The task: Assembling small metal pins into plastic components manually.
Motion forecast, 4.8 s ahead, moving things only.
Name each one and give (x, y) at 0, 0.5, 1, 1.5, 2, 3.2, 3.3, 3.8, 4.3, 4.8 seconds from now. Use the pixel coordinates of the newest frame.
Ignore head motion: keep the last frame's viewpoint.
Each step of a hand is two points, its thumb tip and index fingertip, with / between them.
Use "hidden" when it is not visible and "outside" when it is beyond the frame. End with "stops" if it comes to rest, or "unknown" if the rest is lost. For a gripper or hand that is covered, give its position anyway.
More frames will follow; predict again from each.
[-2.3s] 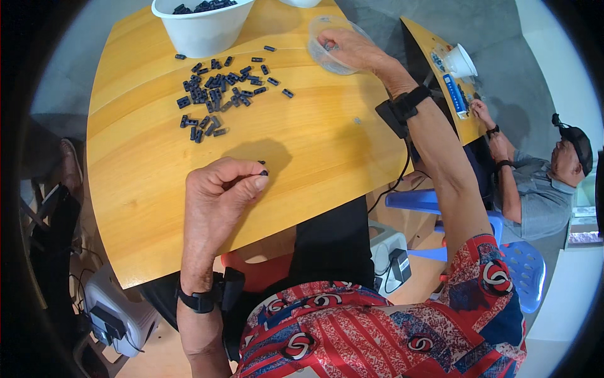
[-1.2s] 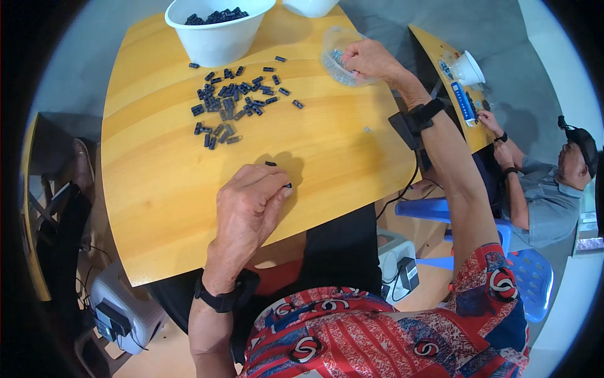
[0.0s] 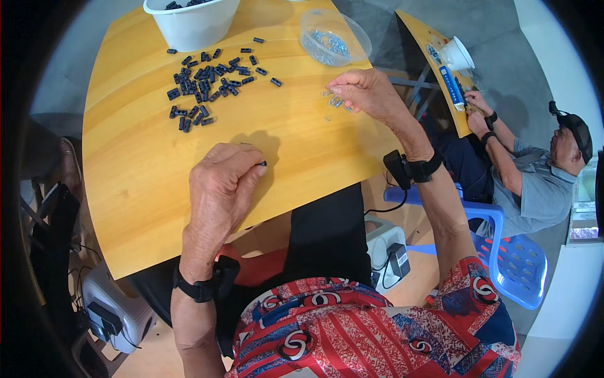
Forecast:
small black plastic clip piece: (263, 163) (263, 163) (262, 164) (263, 165) (260, 163) (232, 165) (232, 163) (234, 168) (238, 164) (242, 161)
small metal spring pin: hidden hidden hidden hidden (371, 124) (238, 159) (234, 163) (238, 162) (241, 161) (244, 161)
left hand: (257, 171)/(258, 161) (256, 172)/(258, 160) (255, 172)/(257, 161) (256, 172)/(258, 163) (254, 171)/(254, 161) (230, 176)/(231, 166) (231, 173)/(232, 165) (235, 176)/(238, 166) (234, 169)/(241, 163) (238, 169)/(245, 163)
right hand: (334, 92)/(330, 92) (346, 96)/(344, 85) (346, 97)/(342, 90) (373, 78)/(369, 73) (374, 129)/(376, 124) (244, 157)/(240, 152) (239, 163)/(236, 158) (239, 164)/(239, 157) (245, 176)/(236, 165) (249, 155)/(242, 154)

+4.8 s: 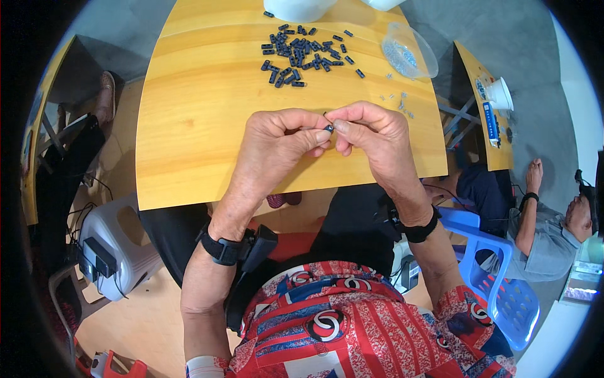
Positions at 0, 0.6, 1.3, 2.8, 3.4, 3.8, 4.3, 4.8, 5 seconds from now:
small black plastic clip piece: (328, 128) (321, 137) (284, 106) (309, 118) stops
small black plastic clip piece: (326, 113) (326, 113) (327, 114) (310, 109) (311, 110) (314, 109) (311, 111) (307, 116) (310, 117)
small metal spring pin: (330, 128) (322, 136) (286, 106) hidden hidden hidden hidden hidden hidden
left hand: (323, 133)/(329, 130) (322, 140)/(326, 139) (280, 112)/(283, 110) (303, 124)/(308, 120) stops
right hand: (338, 124)/(330, 122) (330, 131)/(325, 136) (337, 117)/(337, 107) (317, 106)/(310, 107) (317, 108)/(312, 107) (317, 108)/(312, 104) (315, 111)/(312, 108) (313, 115)/(307, 113) (316, 117)/(309, 112)

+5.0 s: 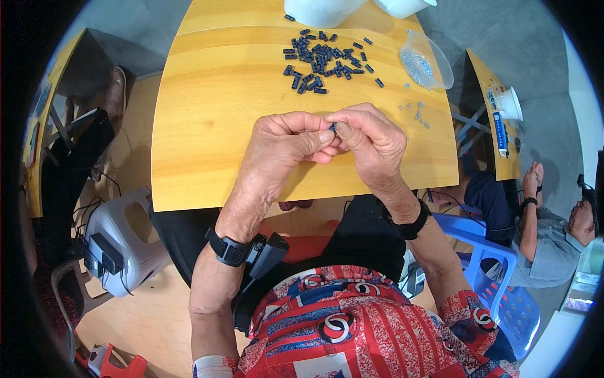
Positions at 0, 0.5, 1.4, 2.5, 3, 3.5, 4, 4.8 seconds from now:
small black plastic clip piece: (331, 129) (336, 130) (339, 135) hidden (344, 142) (425, 151) (415, 141) (444, 153)
small black plastic clip piece: (333, 126) (341, 126) (343, 132) hidden (347, 138) (425, 147) (415, 137) (442, 152)
left hand: (328, 134)/(332, 129) (331, 134)/(336, 133) (332, 141)/(336, 141) (332, 155)/(338, 159) (337, 146)/(340, 153) (339, 141)/(342, 144) (334, 146)/(337, 148) (323, 137)/(324, 138)
right hand: (339, 126)/(332, 121) (350, 117)/(334, 119) (337, 154)/(353, 132) (332, 165)/(350, 160) (344, 154)/(361, 143) (420, 159)/(424, 147) (416, 150)/(418, 139) (439, 156)/(441, 152)

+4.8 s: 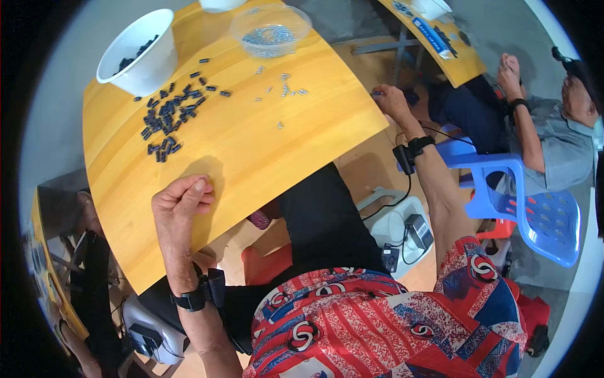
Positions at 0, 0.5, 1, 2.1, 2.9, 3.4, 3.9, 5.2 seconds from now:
left hand: (198, 184)/(204, 182) (213, 184)/(218, 183) (192, 198)/(194, 194) (182, 185)/(173, 159) (174, 187)/(165, 164) (174, 186)/(167, 167) (163, 182)/(159, 168) (179, 174)/(180, 165)
right hand: (373, 98)/(374, 93) (312, 81)/(300, 76) (169, 91)/(168, 90) (177, 98)/(173, 99) (174, 102)/(172, 102) (174, 106)/(175, 102) (226, 149)/(222, 146) (232, 148)/(230, 142)

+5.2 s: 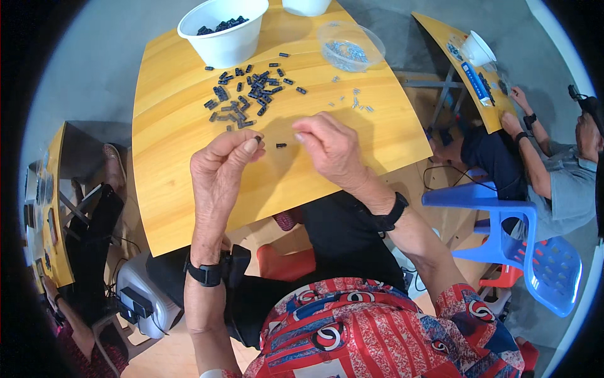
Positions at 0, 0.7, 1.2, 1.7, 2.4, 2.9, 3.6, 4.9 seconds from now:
small black plastic clip piece: (258, 139) (274, 160) (270, 172) (268, 180) (268, 180) (270, 183) (278, 187) (261, 190)
small metal spring pin: hidden hidden hidden (339, 130) (335, 135) (332, 140) (305, 168) (272, 188)
left hand: (252, 145)/(254, 137) (268, 164)/(276, 156) (263, 176)/(271, 170) (260, 185)/(268, 178) (261, 187)/(271, 177) (264, 190)/(271, 182) (274, 195)/(278, 189) (256, 201)/(262, 190)
right hand: (303, 137)/(304, 131) (350, 133)/(350, 130) (340, 137)/(340, 134) (340, 137)/(337, 131) (337, 137)/(332, 132) (334, 144)/(327, 137) (308, 172)/(296, 165) (277, 190)/(265, 183)

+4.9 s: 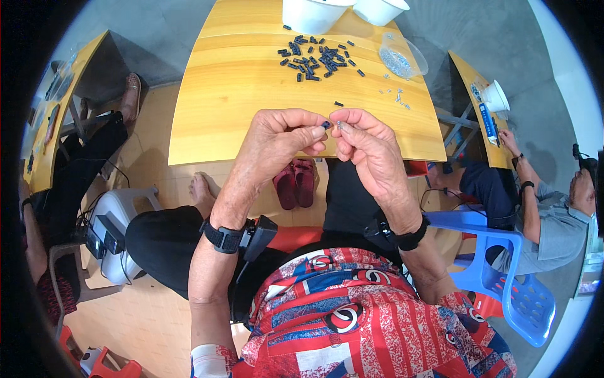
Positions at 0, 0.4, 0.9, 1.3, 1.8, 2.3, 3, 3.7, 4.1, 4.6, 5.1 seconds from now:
small black plastic clip piece: (326, 125) (326, 126) (325, 128) (323, 127) (326, 131) (325, 134) (325, 135) (334, 132) (352, 131) (365, 147) (368, 150)
small metal spring pin: (339, 124) (339, 125) (339, 126) (339, 129) (333, 133) (330, 135) (337, 137) (360, 137) (397, 141) (398, 145) (383, 150)
left hand: (319, 132)/(325, 127) (319, 132)/(325, 129) (316, 133)/(323, 130) (315, 132)/(320, 129) (318, 136)/(324, 133) (319, 137)/(326, 138) (319, 139)/(325, 137) (329, 137)/(336, 134) (347, 133)/(352, 133) (362, 147)/(363, 149) (364, 154)/(366, 152)
right hand: (344, 126)/(333, 119) (347, 126)/(333, 120) (347, 126)/(339, 123) (346, 131)/(337, 123) (337, 135)/(331, 128) (338, 138)/(334, 133) (341, 136)/(331, 132) (366, 137)/(354, 132) (402, 143)/(392, 136) (403, 148)/(393, 141) (389, 149)/(380, 146)

